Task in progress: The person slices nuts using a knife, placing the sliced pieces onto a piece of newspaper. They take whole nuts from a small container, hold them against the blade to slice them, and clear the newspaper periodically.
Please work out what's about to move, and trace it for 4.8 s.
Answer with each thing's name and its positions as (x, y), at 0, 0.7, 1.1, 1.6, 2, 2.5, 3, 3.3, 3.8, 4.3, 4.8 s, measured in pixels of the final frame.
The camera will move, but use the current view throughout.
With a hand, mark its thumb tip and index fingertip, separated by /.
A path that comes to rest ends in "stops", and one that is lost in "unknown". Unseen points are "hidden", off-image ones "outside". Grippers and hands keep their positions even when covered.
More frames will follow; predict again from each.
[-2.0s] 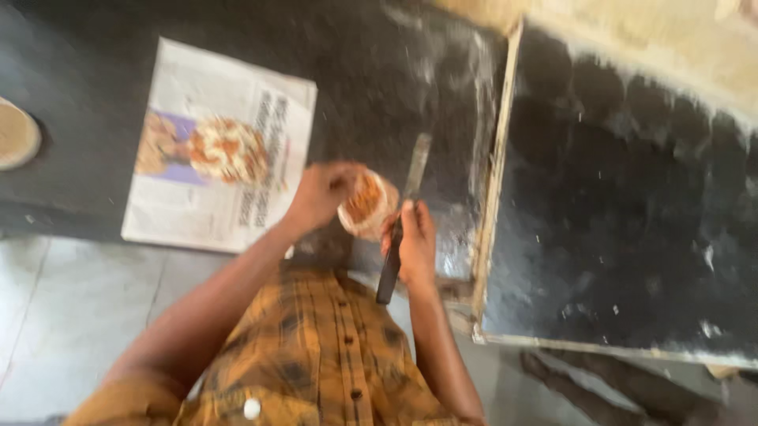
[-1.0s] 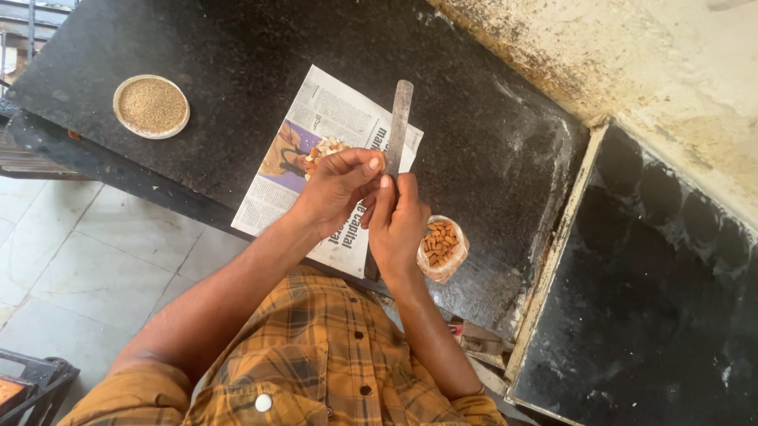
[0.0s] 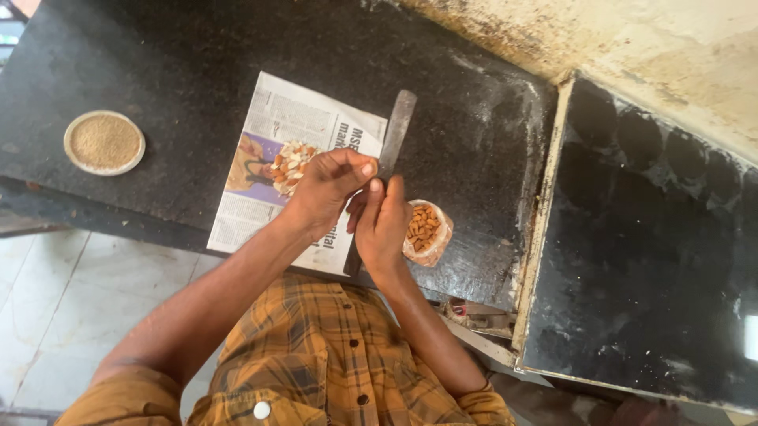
long flat knife with dark handle: (380, 183) (373, 191) (365, 197) (411, 226) (469, 249) (525, 317) (504, 283) (495, 286) (460, 289) (452, 285) (454, 264)
brown almond: (373, 168) (372, 173) (342, 171) hidden hidden hidden hidden hidden hidden hidden hidden
brown almond: hidden hidden hidden hidden hidden hidden hidden hidden (421, 247) (431, 242) (441, 242)
left hand: (368, 164)/(372, 171) (369, 170)/(371, 173) (342, 172)/(342, 171) (306, 173)/(307, 157) (408, 232)/(413, 224) (421, 241)/(422, 235) (422, 241)/(425, 235) (429, 243)/(427, 242) (423, 246)/(419, 245) (432, 246)/(434, 244) (434, 239)/(441, 247)
right hand: (370, 177)/(369, 192) (367, 178)/(363, 189) (355, 180)/(357, 190) (404, 206)/(403, 208) (459, 226)/(458, 235) (523, 286)/(518, 284) (504, 265)/(499, 269) (496, 263)/(490, 269) (455, 271)/(452, 274) (447, 267)/(443, 270) (453, 253)/(442, 242)

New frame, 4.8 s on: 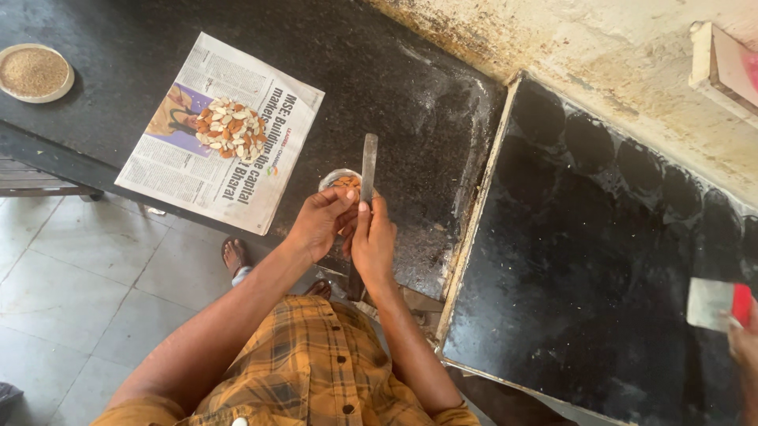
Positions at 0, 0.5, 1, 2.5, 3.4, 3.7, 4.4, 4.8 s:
long flat knife with dark handle: (364, 217) (364, 208) (358, 200) (308, 185) (308, 153) (340, 187) (397, 243) (392, 244)
brown almond: (355, 195) (357, 186) (351, 178) (310, 164) (226, 93) hidden hidden hidden
left hand: (348, 191)/(356, 201) (352, 181)/(363, 191) (347, 173)/(355, 180) (308, 159)/(310, 166) (222, 95)/(230, 89) (250, 89)/(252, 109) (349, 193)/(361, 185) (360, 186)/(364, 184)
right hand: (361, 204)/(355, 194) (361, 195)/(355, 194) (354, 184)/(350, 192) (309, 167)/(301, 175) (299, 128)/(307, 137) (335, 164)/(338, 172) (398, 221)/(400, 233) (396, 220)/(397, 229)

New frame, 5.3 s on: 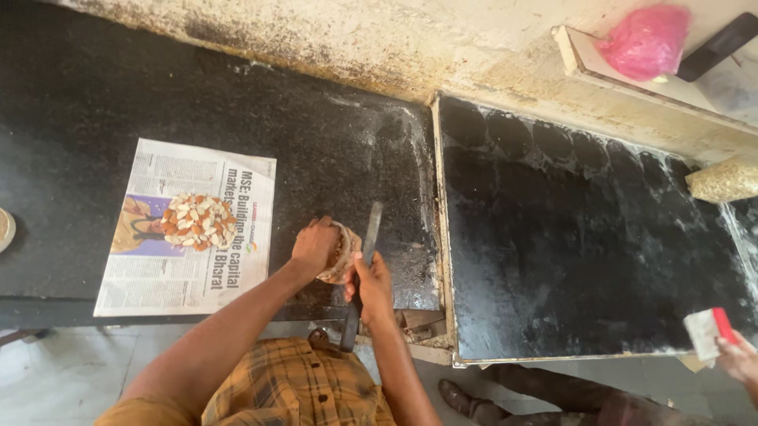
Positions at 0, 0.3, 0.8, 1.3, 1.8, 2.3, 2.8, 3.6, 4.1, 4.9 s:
long flat knife with dark handle: (362, 276) (349, 273) (350, 275) (337, 272) (324, 266) (292, 250) (260, 240) (253, 231) (264, 222) (277, 221)
brown almond: hidden hidden (323, 238) (319, 236) (301, 233) (272, 221) (253, 216) (249, 209) (260, 203) (273, 203)
left hand: (328, 247)/(333, 238) (333, 228)/(339, 244) (323, 240)/(324, 236) (318, 234)/(326, 234) (298, 232)/(303, 232) (268, 224)/(274, 224) (245, 217)/(255, 218) (241, 208)/(250, 212) (252, 203)/(261, 204) (266, 202)/(271, 209)
right hand: (357, 253)/(358, 260) (344, 252)/(345, 260) (347, 250)/(345, 255) (333, 243)/(331, 247) (323, 238)/(320, 249) (291, 229)/(285, 242) (252, 224)/(257, 238) (246, 214)/(248, 229) (259, 207)/(262, 224) (271, 207)/(269, 221)

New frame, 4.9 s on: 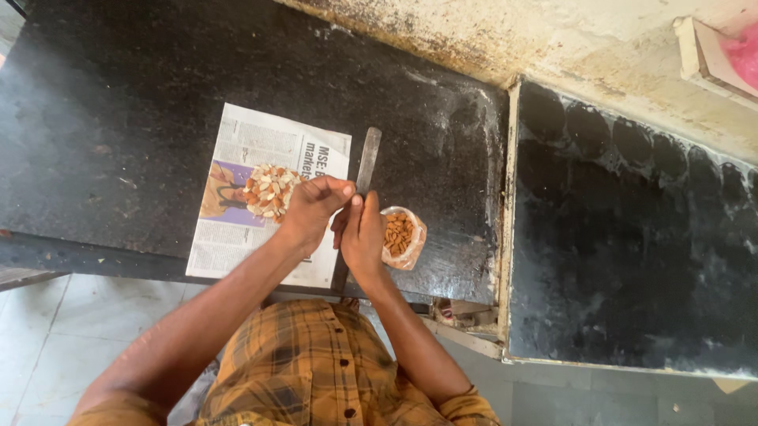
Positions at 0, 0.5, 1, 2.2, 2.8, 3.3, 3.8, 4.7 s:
long flat knife with dark handle: (356, 211) (346, 211) (331, 210) (408, 260) (435, 264) (429, 264) (391, 250) (254, 199)
brown almond: hidden hidden hidden hidden hidden hidden (373, 240) (240, 174)
left hand: (347, 188)/(350, 195) (339, 189)/(343, 194) (289, 200)/(288, 188) (341, 227)/(338, 212) (390, 236)/(399, 223) (398, 235)/(401, 229) (369, 244)/(373, 237) (232, 173)/(248, 178)
right hand: (354, 196)/(348, 208) (347, 191)/(336, 203) (357, 181)/(323, 204) (435, 241)/(400, 259) (459, 246)/(427, 266) (453, 244)/(420, 262) (376, 235)/(378, 237) (244, 187)/(248, 199)

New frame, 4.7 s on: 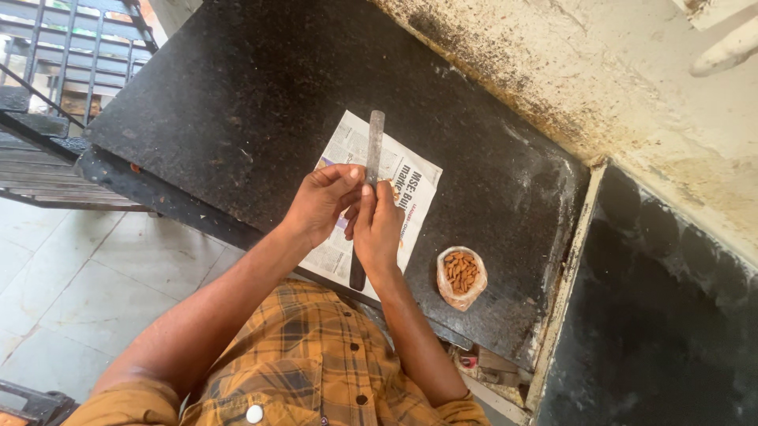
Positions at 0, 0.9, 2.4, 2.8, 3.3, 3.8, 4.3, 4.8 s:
long flat knife with dark handle: (367, 199) (363, 187) (363, 204) (391, 218) (445, 274) (509, 335) (502, 341) (482, 301)
brown almond: (360, 173) (354, 164) (366, 185) (369, 196) hidden hidden hidden hidden
left hand: (354, 170)/(364, 178) (349, 161)/(358, 168) (365, 183)/(360, 183) (365, 201)/(367, 194) (386, 183)/(392, 179) (459, 270)/(473, 265) (459, 272)/(461, 271) (452, 278)/(452, 274)
right hand: (364, 185)/(361, 197) (358, 179)/(355, 193) (359, 191)/(353, 192) (375, 210)/(389, 195) (431, 259)/(442, 264) (502, 317)/(508, 325) (494, 322)/(499, 331) (471, 284)/(476, 283)

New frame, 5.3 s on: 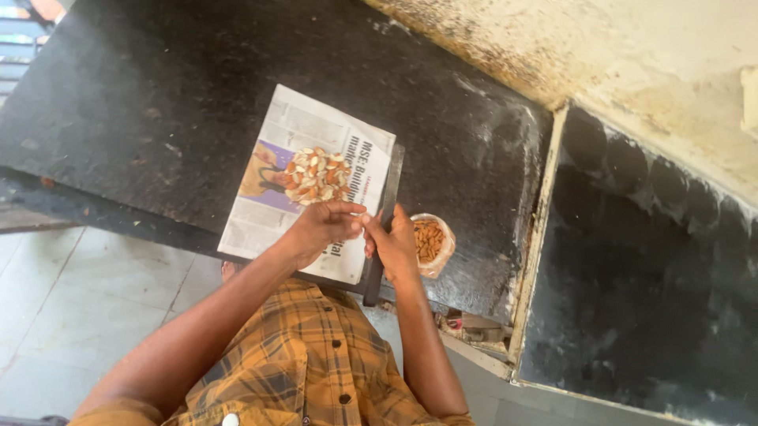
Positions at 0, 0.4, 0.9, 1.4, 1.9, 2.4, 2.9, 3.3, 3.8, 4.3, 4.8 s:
long flat knife with dark handle: (385, 225) (328, 205) (319, 190) (323, 191) (325, 190) (326, 194) (323, 198) (327, 196) (336, 205) (344, 206) (354, 218)
brown almond: (361, 219) (313, 174) (308, 167) (313, 168) (314, 168) (318, 172) (320, 179) (323, 174) hidden hidden hidden
left hand: (356, 226)/(361, 222) (307, 174)/(314, 175) (300, 166)/(311, 171) (305, 165)/(314, 169) (307, 165)/(319, 169) (312, 171)/(316, 171) (314, 175)/(319, 180) (320, 172)/(321, 170) (332, 187)/(327, 180) (344, 184)/(342, 176) (340, 188)/(344, 188)
right hand: (369, 216)/(375, 219) (322, 190)/(321, 198) (312, 178)/(309, 180) (316, 181)/(315, 190) (319, 180)/(321, 195) (318, 182)/(316, 193) (318, 182)/(310, 187) (321, 178)/(312, 173) (316, 197)/(324, 188) (328, 194)/(334, 191) (339, 205)/(347, 199)

